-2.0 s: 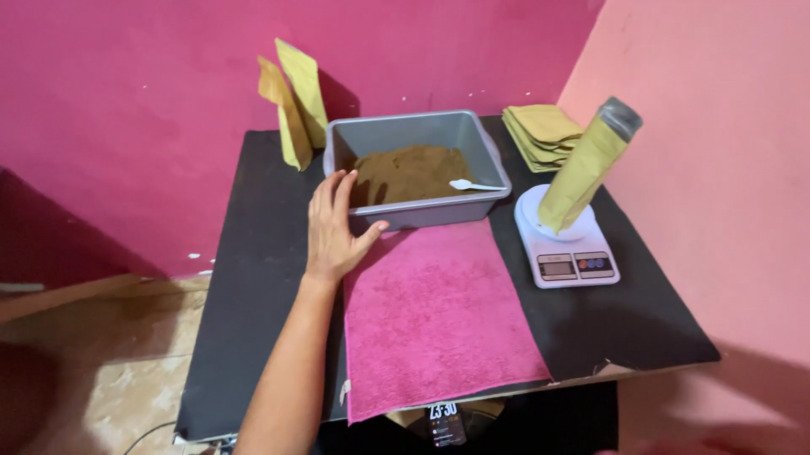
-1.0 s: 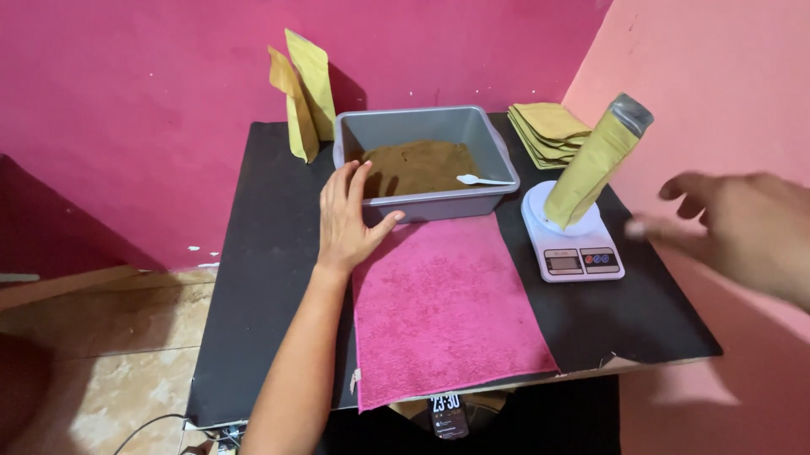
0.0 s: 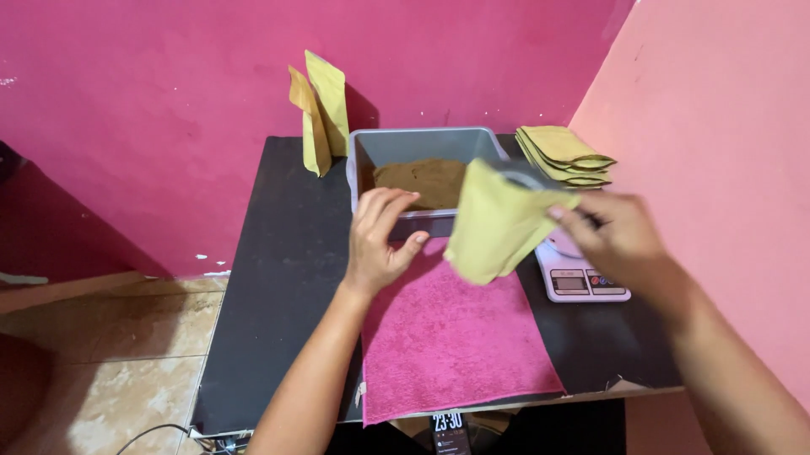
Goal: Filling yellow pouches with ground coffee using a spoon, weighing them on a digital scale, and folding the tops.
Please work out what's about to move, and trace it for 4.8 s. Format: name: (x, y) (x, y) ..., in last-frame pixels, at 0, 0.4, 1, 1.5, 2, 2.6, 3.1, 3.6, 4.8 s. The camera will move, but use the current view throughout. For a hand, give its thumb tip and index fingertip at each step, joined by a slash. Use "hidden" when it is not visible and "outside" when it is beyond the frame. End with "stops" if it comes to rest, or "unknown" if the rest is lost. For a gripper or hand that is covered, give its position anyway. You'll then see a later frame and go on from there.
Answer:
yellow stand-up coffee pouch: (501, 222) (485, 272) (493, 276) (492, 289) (486, 281) (479, 278) (471, 249) (472, 240) (475, 242)
left hand: (427, 236)/(418, 198) (461, 242)/(453, 236) (463, 244)/(455, 244) (479, 261)/(475, 256) (462, 256)/(454, 251) (442, 299)/(438, 291) (436, 280)/(434, 271) (434, 259)/(431, 263) (439, 259)/(435, 264)
right hand: (561, 214)/(554, 215) (527, 240)/(527, 237) (531, 239)/(528, 230) (494, 259)/(495, 250) (520, 249)/(527, 241) (504, 286)/(514, 285) (489, 277)/(499, 268) (492, 262)/(484, 255) (494, 268)/(487, 263)

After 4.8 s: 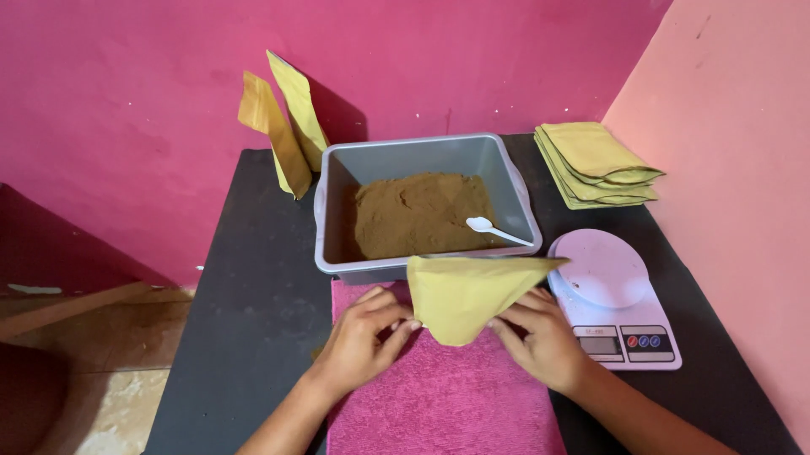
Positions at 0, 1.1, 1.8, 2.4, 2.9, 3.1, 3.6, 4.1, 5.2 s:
yellow stand-up coffee pouch: (466, 294) (464, 287) (466, 349) (457, 318) (456, 291) (458, 305) (454, 319) (467, 303) (455, 309)

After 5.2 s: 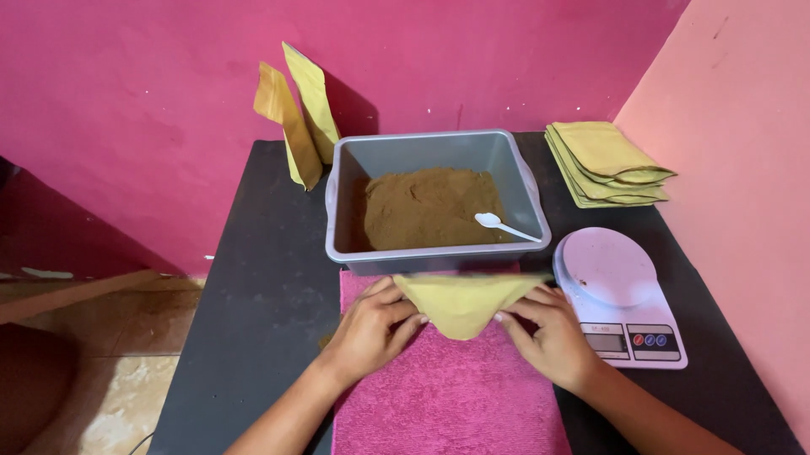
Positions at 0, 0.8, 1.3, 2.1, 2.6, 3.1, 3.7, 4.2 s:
yellow stand-up coffee pouch: (463, 302) (474, 311) (475, 294) (475, 290) (468, 276) (474, 309) (472, 299) (476, 285)

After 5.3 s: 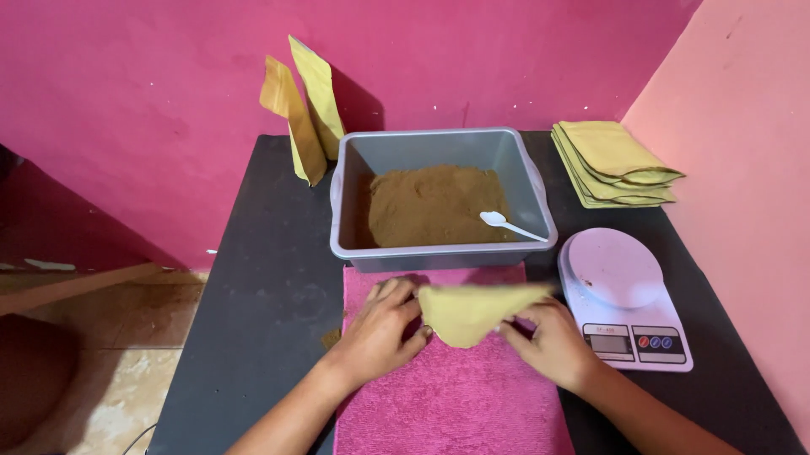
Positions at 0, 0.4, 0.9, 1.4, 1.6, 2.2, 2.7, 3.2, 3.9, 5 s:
yellow stand-up coffee pouch: (471, 311) (467, 266) (463, 292) (468, 300) (467, 301) (465, 294) (484, 301) (450, 313) (457, 302) (483, 301)
left hand: (431, 327)/(426, 316) (427, 319)/(419, 319) (422, 318)/(416, 321) (420, 324)/(410, 329) (420, 327)/(411, 330) (424, 329)/(418, 331) (421, 319)/(420, 323) (419, 324)/(419, 318) (425, 328)/(414, 327) (433, 319)/(428, 312)
right hand: (501, 322)/(495, 322) (498, 316)/(491, 314) (498, 316)/(495, 318) (495, 320)/(486, 310) (495, 320)/(484, 309) (494, 323)/(486, 318) (493, 324)/(490, 311) (493, 326)/(502, 329) (497, 321)/(507, 327) (498, 315)/(503, 316)

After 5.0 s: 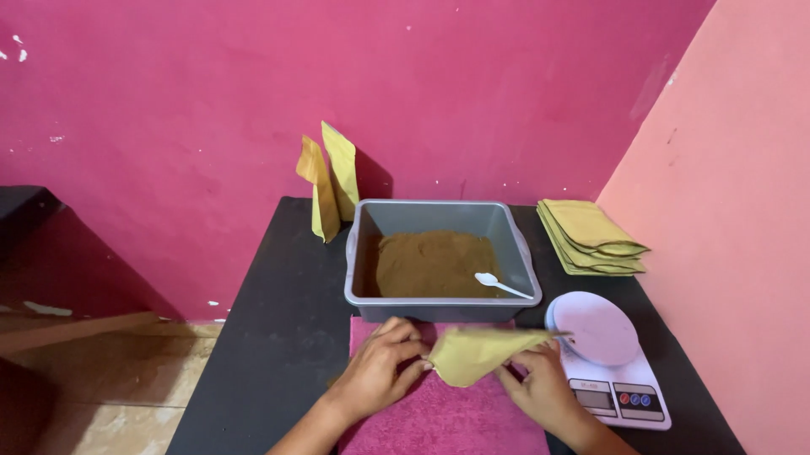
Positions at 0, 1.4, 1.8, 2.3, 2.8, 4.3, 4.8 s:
yellow stand-up coffee pouch: (478, 353) (470, 337) (464, 342) (465, 339) (478, 303) (479, 341) (473, 333)
left hand: (434, 365)/(428, 360) (426, 371)/(413, 372) (425, 372)/(414, 371) (426, 369)/(418, 369) (432, 356)/(427, 359) (431, 370)/(425, 365) (427, 367)/(422, 367)
right hand: (492, 369)/(497, 371) (488, 375)/(497, 382) (487, 377)/(502, 386) (485, 377)/(498, 384) (493, 361)/(501, 367) (494, 375)/(505, 379) (492, 373)/(491, 371)

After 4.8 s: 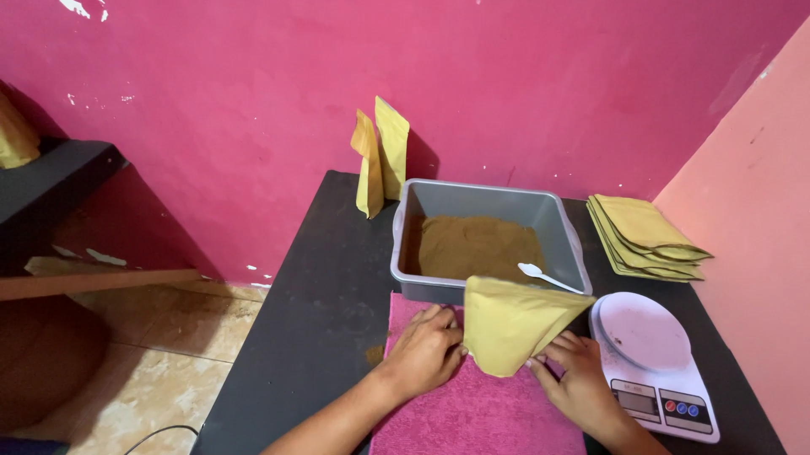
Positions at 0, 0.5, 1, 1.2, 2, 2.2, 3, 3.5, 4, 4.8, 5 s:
yellow stand-up coffee pouch: (513, 322) (510, 327) (511, 330) (499, 327) (518, 323) (514, 351) (513, 331) (512, 328) (504, 340) (524, 322) (503, 326)
right hand: (528, 364)/(527, 362) (527, 363)/(531, 366) (531, 360)/(530, 360) (529, 355)/(531, 356) (527, 363)/(524, 362) (528, 363)/(528, 364) (529, 365)/(535, 372) (529, 369)/(528, 371) (529, 368)/(530, 370) (528, 361)/(539, 374) (523, 363)/(531, 372)

